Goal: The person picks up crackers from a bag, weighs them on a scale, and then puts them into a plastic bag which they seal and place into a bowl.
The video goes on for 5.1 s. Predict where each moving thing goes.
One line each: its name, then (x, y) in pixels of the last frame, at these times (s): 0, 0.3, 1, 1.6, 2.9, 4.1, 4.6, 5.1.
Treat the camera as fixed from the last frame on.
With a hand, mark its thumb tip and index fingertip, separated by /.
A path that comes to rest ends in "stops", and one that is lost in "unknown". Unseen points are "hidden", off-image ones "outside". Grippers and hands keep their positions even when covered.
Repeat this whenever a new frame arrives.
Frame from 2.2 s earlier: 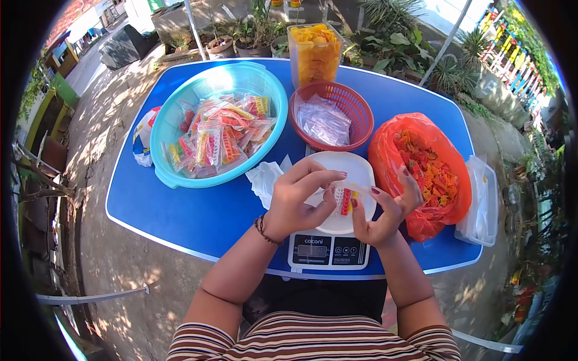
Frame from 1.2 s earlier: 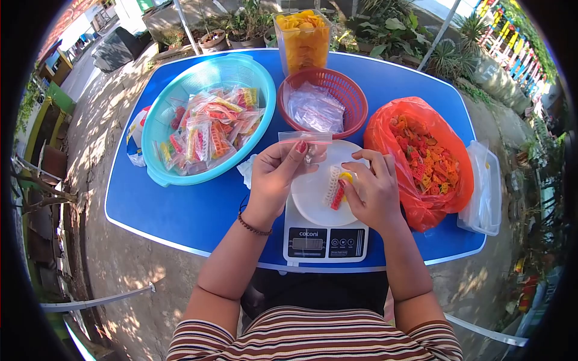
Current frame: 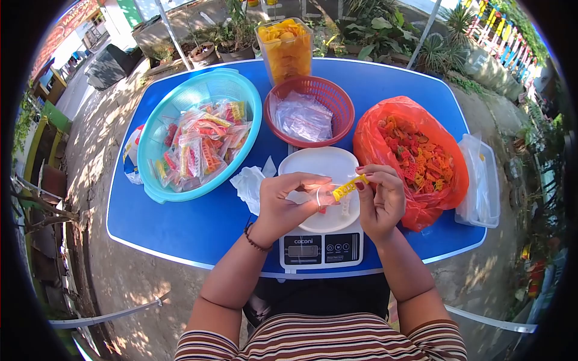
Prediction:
small clear zip bag: (323, 195) (326, 196) (314, 190) (300, 165) (299, 169) (330, 196) (323, 194) (328, 192)
curved yellow lattice cracker: (349, 188) (343, 184) (299, 195) (303, 179) (299, 186) (325, 206) stops
red lattice cracker: (322, 204) (322, 204) (322, 204) (322, 204) (322, 204) (354, 185) (330, 181) hidden
left hand: (329, 201)/(326, 182) (329, 204)/(325, 179) (324, 189)/(327, 177) (290, 159)/(303, 152) (286, 157)/(295, 149) (329, 198)/(329, 173) (324, 191)/(329, 172) (321, 186)/(331, 173)
right hand: (358, 182)/(368, 176) (352, 185)/(365, 182) (336, 199)/(337, 183) (325, 200)/(333, 178) (336, 191)/(337, 179) (352, 192)/(365, 180) (340, 195)/(339, 179) (335, 198)/(337, 187)

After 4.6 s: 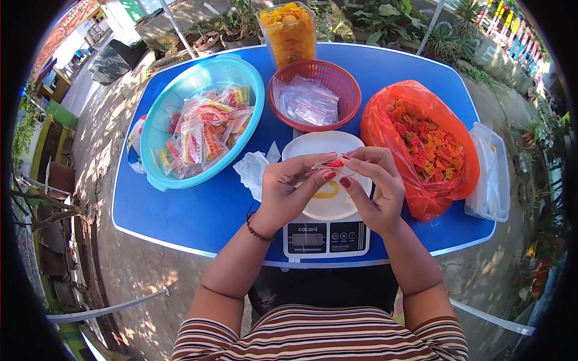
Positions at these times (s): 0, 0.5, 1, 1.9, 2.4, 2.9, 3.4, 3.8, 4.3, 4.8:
small clear zip bag: (327, 180) (333, 177) (324, 169) (323, 176) (324, 178) (334, 180) (336, 184) (339, 180) (338, 180) (234, 164)
curved yellow lattice cracker: (329, 192) (326, 194) (324, 183) (326, 188) (327, 190) (329, 193) (331, 196) (340, 185) (336, 190) hidden
white lattice cracker: (349, 195) (349, 195) (349, 195) (345, 161) (345, 167) (341, 173) hidden hidden hidden hidden
left hand: (329, 176)/(333, 156) (326, 171)/(336, 158) (319, 162)/(323, 155) (330, 180)/(326, 153) (335, 186)/(330, 157) (339, 193)/(336, 165) (326, 177)/(332, 163) (326, 173)/(329, 168) (325, 173)/(326, 164) (219, 184)/(216, 166)
right hand: (345, 181)/(344, 164) (340, 183)/(342, 172) (354, 173)/(359, 162) (374, 161)/(376, 152) (371, 164)/(373, 154) (343, 182)/(347, 176) (350, 174)/(357, 166) (352, 175)/(357, 176) (356, 170)/(361, 168) (268, 172)/(259, 161)

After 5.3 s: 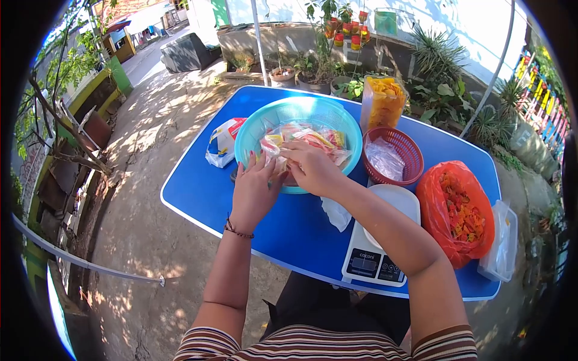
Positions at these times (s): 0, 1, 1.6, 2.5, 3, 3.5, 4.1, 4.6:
long orange lattice cracker: hidden hidden hidden hidden hidden hidden (473, 195) (450, 196)
left hand: (276, 168)/(275, 158) (409, 216)/(417, 189) (461, 233)/(467, 220) (459, 213)/(467, 207) (458, 222)/(457, 218) (453, 201)/(459, 195) (472, 190)/(473, 180) (453, 203)/(451, 187)
right hand: (292, 164)/(284, 157) (424, 211)/(425, 196) (483, 237)/(483, 227) (470, 218)/(471, 209) (484, 226)/(485, 218) (462, 222)/(463, 213) (474, 221)/(475, 213) (464, 223)/(458, 213)

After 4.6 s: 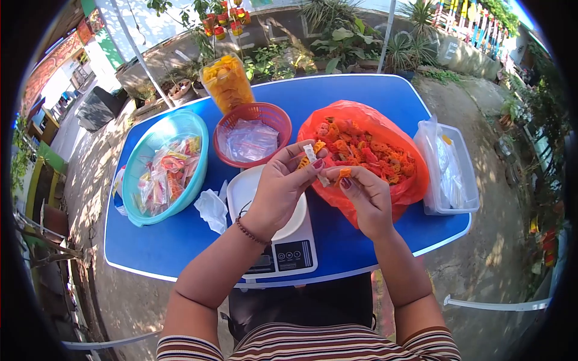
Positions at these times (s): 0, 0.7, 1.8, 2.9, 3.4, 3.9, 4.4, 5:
long orange lattice cracker: (311, 154) (248, 194) hidden hidden hidden hidden hidden (255, 210)
white lattice cracker: (312, 159) (271, 202) hidden hidden hidden hidden hidden (277, 212)
short orange lattice cracker: (344, 173) (265, 188) hidden hidden hidden hidden hidden (281, 195)
short yellow lattice cracker: hidden hidden hidden hidden hidden hidden (341, 169) (258, 194)
left hand: (316, 162)/(312, 142) (253, 201)/(252, 186) (353, 181)/(358, 170) (345, 178)/(351, 147) (349, 160)/(354, 149) (366, 157)/(364, 152) (319, 179)/(321, 171) (241, 184)/(241, 175)
right hand: (344, 181)/(330, 172) (270, 196)/(269, 187) (370, 180)/(374, 168) (381, 176)/(386, 158) (381, 169)/(386, 162) (379, 159)/(377, 151) (357, 174)/(356, 171) (268, 195)/(264, 190)

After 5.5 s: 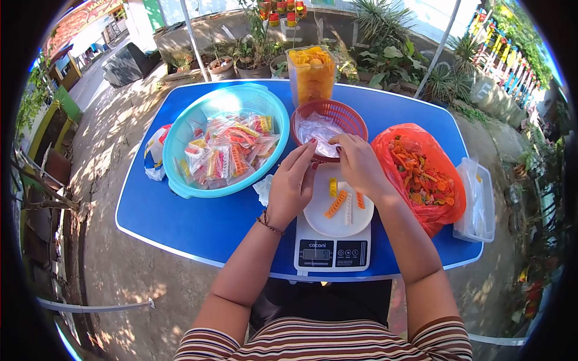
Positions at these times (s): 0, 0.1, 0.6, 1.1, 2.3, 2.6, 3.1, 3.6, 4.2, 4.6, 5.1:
long orange lattice cracker: (336, 204) (336, 204) (336, 204) (336, 204) (336, 204) (336, 204) (336, 204) (336, 204) (336, 204) (336, 204) (352, 174)
small clear zip bag: hidden (324, 140) (339, 136) (328, 164) (309, 159) (329, 176) (335, 188) (340, 190) (342, 204) (335, 178) (328, 177)
left hand: (312, 168)/(315, 143) (314, 169)/(319, 145) (317, 168)/(305, 136) (324, 175)/(328, 164) (290, 154)/(299, 143) (318, 167)/(318, 155) (333, 190)/(331, 178) (338, 200)/(348, 180) (343, 220)/(350, 193) (340, 193)/(329, 155) (339, 194)/(323, 156)
right hand: (341, 150)/(334, 143) (334, 146)/(329, 134) (339, 128)/(337, 122) (352, 178)/(350, 163) (358, 128)/(356, 127) (362, 154)/(359, 152) (349, 205)/(339, 195) (350, 203)/(344, 196) (348, 209)/(349, 204) (350, 204)/(343, 192) (365, 182)/(363, 176)

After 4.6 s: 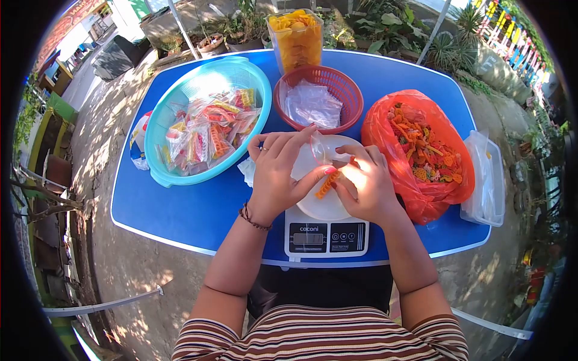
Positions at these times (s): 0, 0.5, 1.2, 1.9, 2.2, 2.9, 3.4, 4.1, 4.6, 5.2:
long orange lattice cracker: (327, 185) (342, 149) (340, 164) (337, 179) (325, 175) (298, 169) (305, 186) (314, 174) (320, 165) (322, 173)
short yellow lattice cracker: (322, 161) (322, 161) (322, 161) (322, 161) (322, 161) (322, 173) (357, 154) (338, 172) (334, 171) (329, 177)
small clear zip bag: (323, 153) (313, 153) (333, 169) (339, 166) (334, 171) (300, 151) (317, 170) (330, 171) (331, 163) (334, 168)
left hand: (329, 171)/(314, 128) (327, 172)/(306, 130) (337, 185)/(331, 152) (221, 129)/(305, 114) (329, 189)/(334, 162) (296, 143)/(307, 141) (321, 167)/(322, 157) (318, 168)/(328, 162) (318, 160)/(325, 152) (322, 168)/(319, 159)
right hand: (344, 182)/(335, 169) (360, 157)/(357, 151) (338, 183)/(339, 175) (359, 170)/(354, 168) (345, 179)/(343, 169) (333, 183)/(331, 176) (367, 161)/(373, 151) (352, 171)/(351, 165) (347, 171)/(351, 163) (340, 182)/(344, 168)

